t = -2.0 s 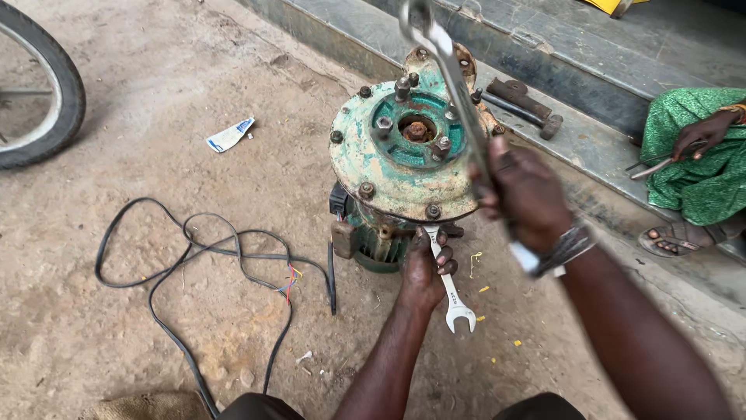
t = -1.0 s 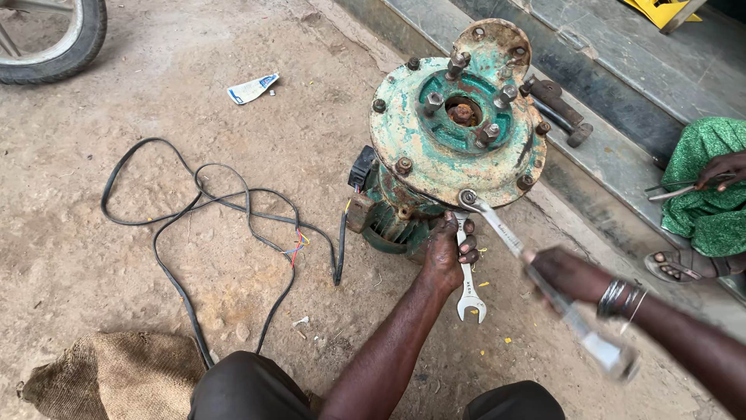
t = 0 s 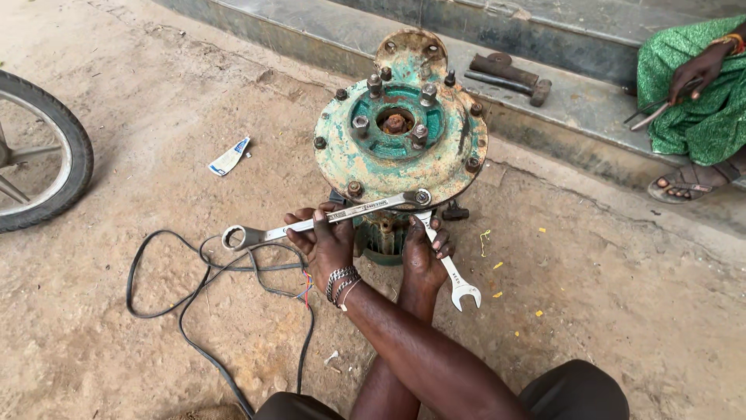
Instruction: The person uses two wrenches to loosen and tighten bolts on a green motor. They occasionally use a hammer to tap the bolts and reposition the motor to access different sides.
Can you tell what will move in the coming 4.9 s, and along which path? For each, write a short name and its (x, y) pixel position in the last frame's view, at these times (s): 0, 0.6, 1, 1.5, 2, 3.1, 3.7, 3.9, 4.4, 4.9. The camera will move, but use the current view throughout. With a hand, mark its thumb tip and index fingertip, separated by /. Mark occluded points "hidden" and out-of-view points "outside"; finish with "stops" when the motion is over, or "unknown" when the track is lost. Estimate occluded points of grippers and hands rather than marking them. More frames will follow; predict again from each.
long silver ring spanner: (326, 218) (332, 212) (332, 208) (332, 205) (331, 200) (523, 173) (527, 189) (526, 189) (516, 266) (430, 294)
silver open-ended wrench: (446, 260) (450, 262) (449, 261) (448, 258) (448, 259) (452, 258) (450, 254) (449, 252) (453, 262) (455, 275)
left hand: (409, 208)/(427, 210) (417, 213)/(431, 214) (416, 213)/(431, 215) (416, 214)/(430, 215) (416, 214)/(430, 216) (418, 211)/(434, 214) (416, 208)/(430, 211) (419, 212)/(432, 208) (436, 244)/(431, 228) (441, 242)/(446, 248)
right hand: (320, 207)/(323, 204) (318, 206)/(322, 206) (317, 202)/(322, 201) (318, 201)/(324, 200) (314, 191)/(320, 192) (500, 172)/(539, 187) (497, 188)/(527, 201) (532, 197)/(559, 204) (607, 309)/(558, 247) (433, 345)/(443, 295)

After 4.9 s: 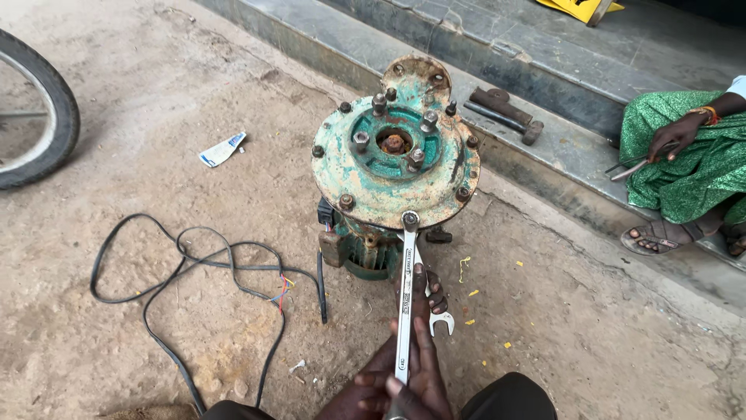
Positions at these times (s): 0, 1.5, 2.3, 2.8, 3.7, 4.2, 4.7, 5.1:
long silver ring spanner: (404, 315) (503, 267) (496, 260) (484, 277) (463, 308) (480, 306) (470, 316) (455, 296)
silver open-ended wrench: (431, 297) (429, 275) (421, 267) (417, 277) (427, 291) (437, 283) (421, 285) (386, 268)
left hand: (421, 264)/(426, 270) (420, 257)/(413, 238) (414, 252)/(413, 237) (440, 272)/(429, 279) (450, 299)/(440, 301) (441, 277)/(449, 291) (427, 284)/(431, 276) (394, 279)/(388, 264)
right hand: (401, 366)/(418, 317) (501, 258)/(523, 288) (504, 276)/(508, 285) unknown

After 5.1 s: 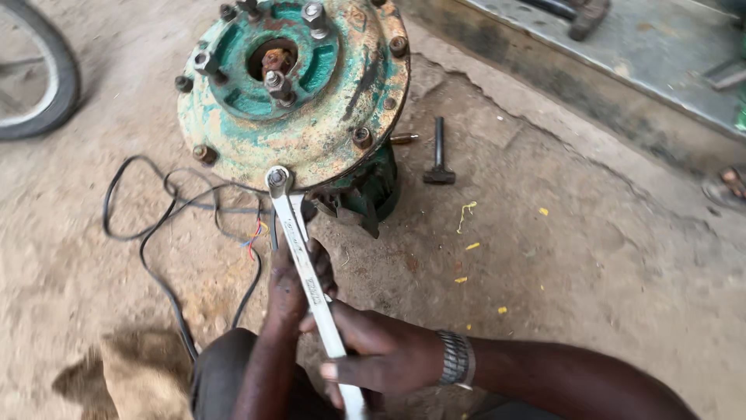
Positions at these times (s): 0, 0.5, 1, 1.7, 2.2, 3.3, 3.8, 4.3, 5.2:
long silver ring spanner: (315, 297) (319, 303) (319, 303) (319, 303) (319, 303) (221, 323) (417, 262) (407, 244) (418, 249)
silver open-ended wrench: (304, 233) (285, 255) (292, 253) (314, 255) (296, 260) (359, 291) (456, 252) (456, 226) (492, 260)
left hand: (312, 248)/(312, 228) (282, 218)/(282, 227) (284, 213)/(290, 224) (308, 220)/(308, 206) (298, 236)/(308, 239) (146, 215)/(188, 193) (358, 197)/(383, 206) (345, 166)/(345, 153) (354, 164)/(358, 154)
right hand: (330, 367)/(305, 331) (330, 282)/(313, 295) (339, 174)/(330, 170) (363, 203)/(352, 201) (298, 292)/(294, 300) (359, 321)/(349, 312) (445, 280)/(437, 274) (452, 261)/(446, 256) (502, 284)/(489, 276)

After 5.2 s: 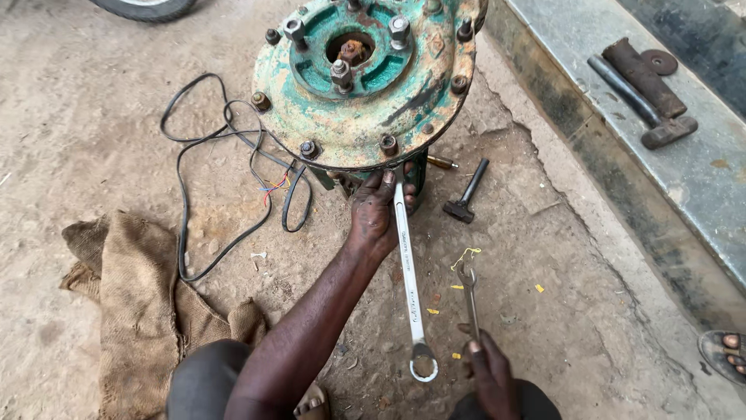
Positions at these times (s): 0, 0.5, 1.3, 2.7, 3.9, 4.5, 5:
long silver ring spanner: (409, 271) (442, 279) (449, 282) (437, 275) (439, 283) (414, 281) (422, 286)
silver open-ended wrench: (472, 313) (508, 182) (540, 161) (359, 158) (437, 233) (443, 63) (490, 175)
left hand: (389, 172)/(396, 164) (427, 187)/(435, 178) (437, 180)/(443, 171) (425, 176)/(433, 170) (432, 177)/(440, 172) (410, 170)/(418, 157) (419, 171)/(430, 164)
right hand: (470, 338)/(462, 325) (519, 198)/(527, 179) (554, 178)/(561, 161) (280, 191)/(295, 185) (432, 294)/(432, 262) outside (516, 183)/(531, 173)

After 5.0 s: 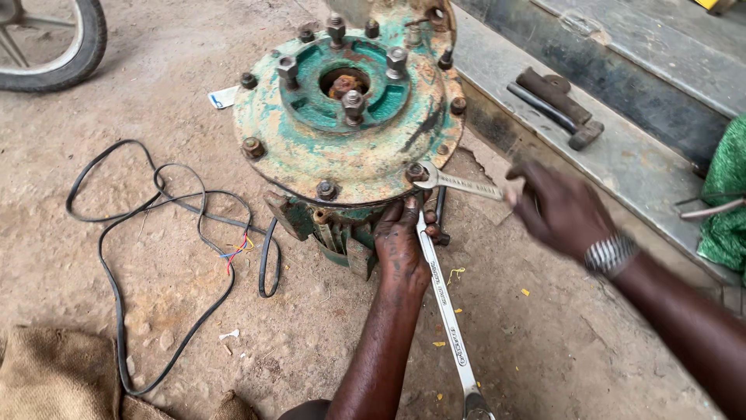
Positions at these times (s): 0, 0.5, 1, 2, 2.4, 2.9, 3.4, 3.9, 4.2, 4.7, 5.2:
long silver ring spanner: (446, 313) (439, 283) (442, 316) (446, 314) (444, 314) (432, 309) (440, 303) (451, 310) (455, 310) (485, 358) (457, 305)
silver open-ended wrench: (480, 189) (364, 234) (427, 97) (463, 117) (472, 219) (339, 219) (267, 199) (502, 199) (490, 185) (434, 245) (409, 256)
left hand: (411, 198)/(418, 190) (407, 200)/(413, 191) (410, 199)/(414, 187) (412, 197)/(423, 190) (413, 197)/(420, 193) (408, 200)/(407, 187) (402, 202)/(402, 188) (410, 201)/(413, 189) (411, 200)/(415, 189) (424, 204)/(427, 193) (431, 234)/(424, 212)
right hand: (508, 191)/(516, 181) (307, 269)/(317, 255) (413, 9)/(434, 29) (457, 79)/(493, 81) (488, 243)/(489, 234) (297, 217)/(290, 218) (226, 220)/(223, 229) (516, 208)/(509, 213) (502, 190)/(501, 196) (445, 261)/(426, 262) (412, 282)/(394, 270)

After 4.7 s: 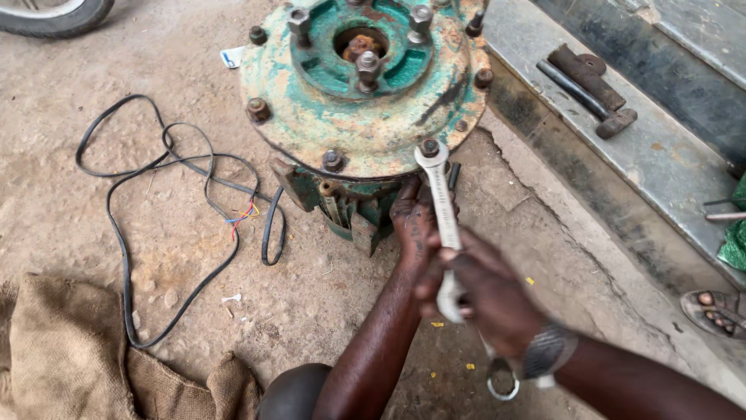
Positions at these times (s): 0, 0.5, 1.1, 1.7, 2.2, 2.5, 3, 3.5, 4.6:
long silver ring spanner: (486, 344) (461, 289) (452, 282) (447, 265) (454, 229) (458, 221) (485, 224) (506, 216) (510, 217)
silver open-ended wrench: (444, 226) (418, 236) (413, 285) (540, 276) (504, 232) (471, 207) (501, 95) (521, 86) (454, 148)
left hand: (438, 182)/(442, 171) (442, 214)/(437, 191) (449, 196)/(452, 182) (430, 178)/(431, 164) (407, 131)/(405, 119) (404, 133)/(401, 123) (437, 126)/(430, 118) (458, 123)/(449, 115) (458, 132)/(459, 120)
right hand: (454, 243)/(435, 243) (418, 263)/(400, 249) (427, 333)/(415, 323) (548, 298)/(529, 289) (500, 243)/(496, 242) (467, 220)/(464, 218) (509, 100)/(530, 108) (529, 88)/(561, 96) (438, 212)/(419, 201)

